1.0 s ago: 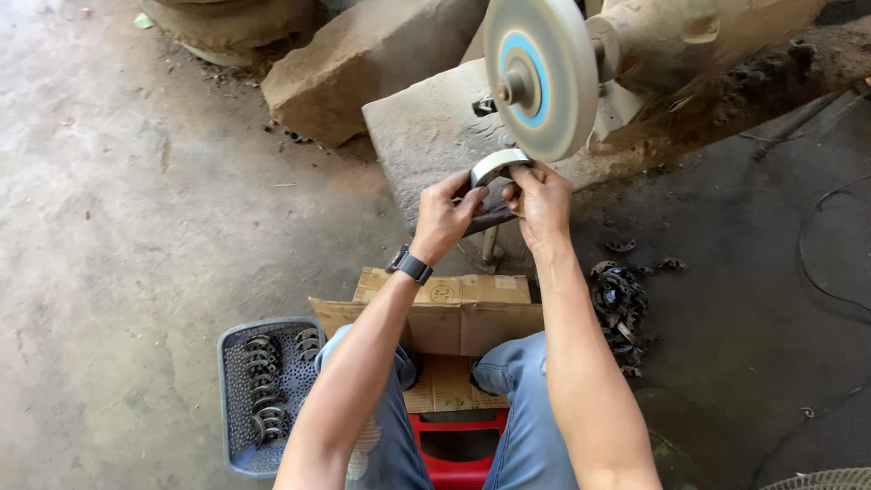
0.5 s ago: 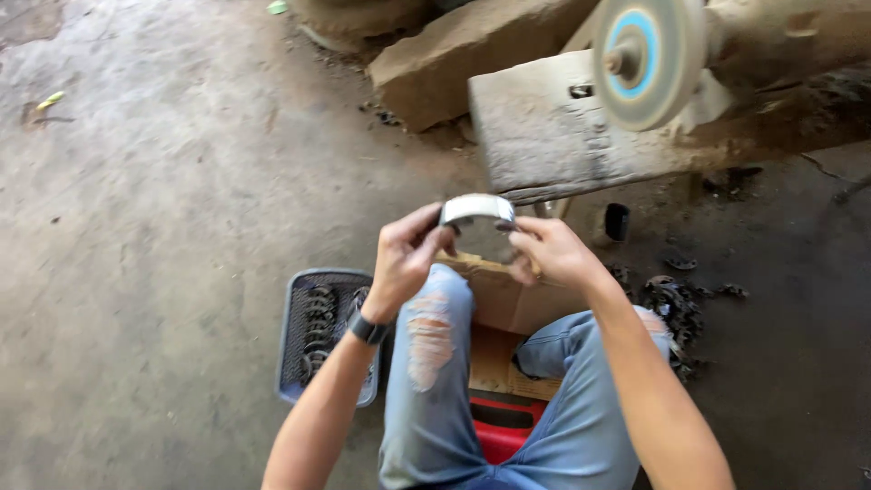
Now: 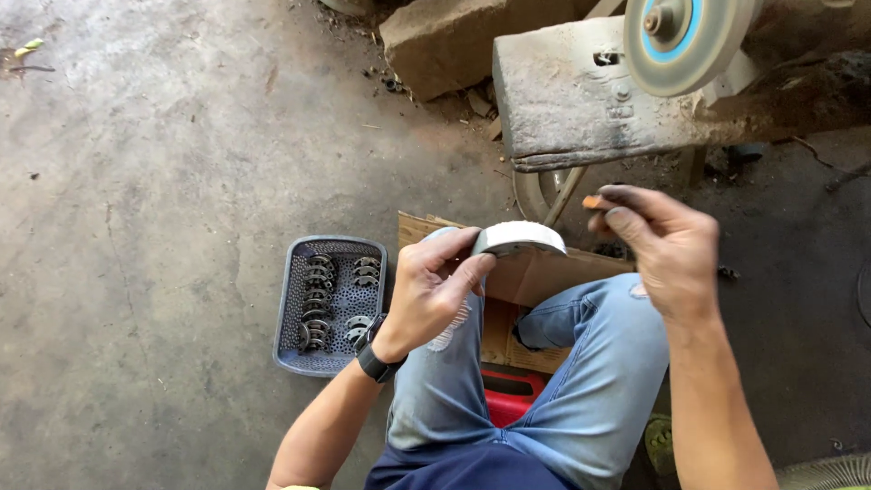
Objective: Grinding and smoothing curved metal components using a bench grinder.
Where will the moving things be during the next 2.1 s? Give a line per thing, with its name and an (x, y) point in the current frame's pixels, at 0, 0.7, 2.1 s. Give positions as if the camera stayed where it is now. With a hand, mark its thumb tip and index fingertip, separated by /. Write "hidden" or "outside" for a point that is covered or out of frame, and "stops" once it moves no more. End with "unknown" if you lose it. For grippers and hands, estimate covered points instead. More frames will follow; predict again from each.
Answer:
curved metal brake shoe: (520, 238) (528, 253) (537, 252)
small orange-brown strip: (597, 203) (529, 236) (535, 235)
left hand: (487, 259)/(490, 239) (511, 270)/(516, 246) (496, 264)/(508, 245)
right hand: (603, 218)/(597, 198) (552, 258)/(535, 229) (558, 252)/(532, 227)

